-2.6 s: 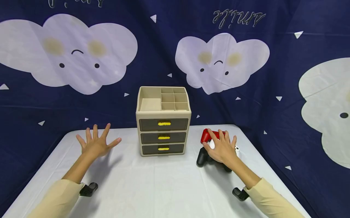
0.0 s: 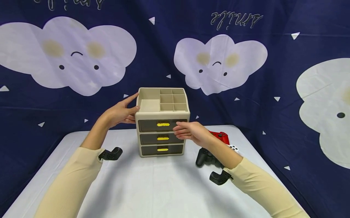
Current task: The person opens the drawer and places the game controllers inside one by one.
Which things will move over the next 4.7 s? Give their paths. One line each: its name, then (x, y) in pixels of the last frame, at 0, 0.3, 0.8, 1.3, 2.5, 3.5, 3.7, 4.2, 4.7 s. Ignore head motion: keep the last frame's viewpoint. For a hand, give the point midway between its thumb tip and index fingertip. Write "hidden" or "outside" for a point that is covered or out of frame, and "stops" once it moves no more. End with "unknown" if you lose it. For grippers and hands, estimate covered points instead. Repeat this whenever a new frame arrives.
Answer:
translucent gray drawer with gold handle: (163, 125) (163, 125) (162, 125) (162, 125) (162, 130) (163, 141) (163, 143) (162, 146) (162, 149)
right hand: (176, 127) (172, 127) (168, 126) (167, 124) (168, 129) (169, 142) (169, 144) (169, 147) (169, 150)

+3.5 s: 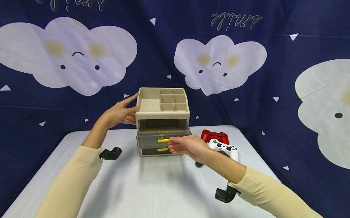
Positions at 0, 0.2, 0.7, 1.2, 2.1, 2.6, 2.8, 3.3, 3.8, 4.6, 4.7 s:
translucent gray drawer with gold handle: (164, 140) (164, 143) (163, 146) (163, 149) stops
right hand: (170, 141) (170, 143) (169, 147) (169, 149) (169, 151) (168, 153) (171, 153) (188, 143) (207, 138) (219, 145) (220, 146)

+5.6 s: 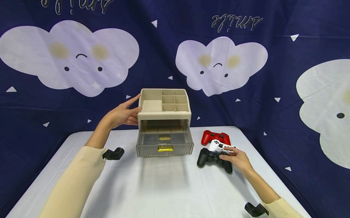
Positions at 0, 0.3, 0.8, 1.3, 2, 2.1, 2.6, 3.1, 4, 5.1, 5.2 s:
black game controller: (214, 157) (214, 157) (214, 157) (213, 158) (212, 158) (212, 158) (210, 156) (212, 147) (210, 127) (198, 115) (196, 115)
right hand: (222, 153) (222, 155) (219, 157) (218, 157) (217, 159) (217, 159) (217, 157) (219, 147) (222, 126) (210, 114) (209, 114)

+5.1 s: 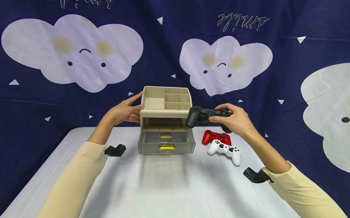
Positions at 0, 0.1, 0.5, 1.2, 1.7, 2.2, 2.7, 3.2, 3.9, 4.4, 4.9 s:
black game controller: (209, 114) (207, 114) (195, 113) (172, 118) (168, 122) (165, 125) (165, 127) (165, 129) stops
right hand: (213, 114) (212, 114) (200, 114) (177, 118) (171, 122) (169, 125) (169, 127) (169, 129) (169, 130) (170, 131) (169, 128)

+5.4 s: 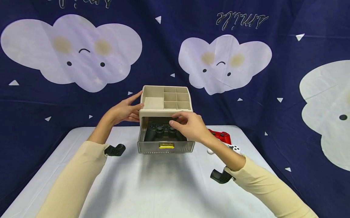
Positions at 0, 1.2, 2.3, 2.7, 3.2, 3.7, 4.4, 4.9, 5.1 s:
translucent gray drawer with gold handle: (166, 147) (166, 147) (166, 147) (166, 147) (166, 144) (166, 140) (166, 133) (166, 129) (166, 127)
right hand: (171, 121) (172, 146) (169, 151) (168, 150) (168, 148) (168, 143) (168, 134) (168, 129) (168, 128)

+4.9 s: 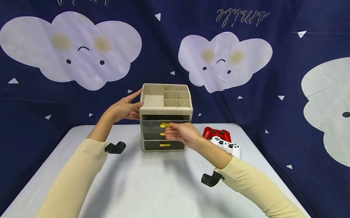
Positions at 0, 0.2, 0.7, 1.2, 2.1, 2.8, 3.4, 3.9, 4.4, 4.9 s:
right hand: (168, 127) (168, 126) (167, 124) (167, 123) (168, 121) (170, 127) (170, 135) stops

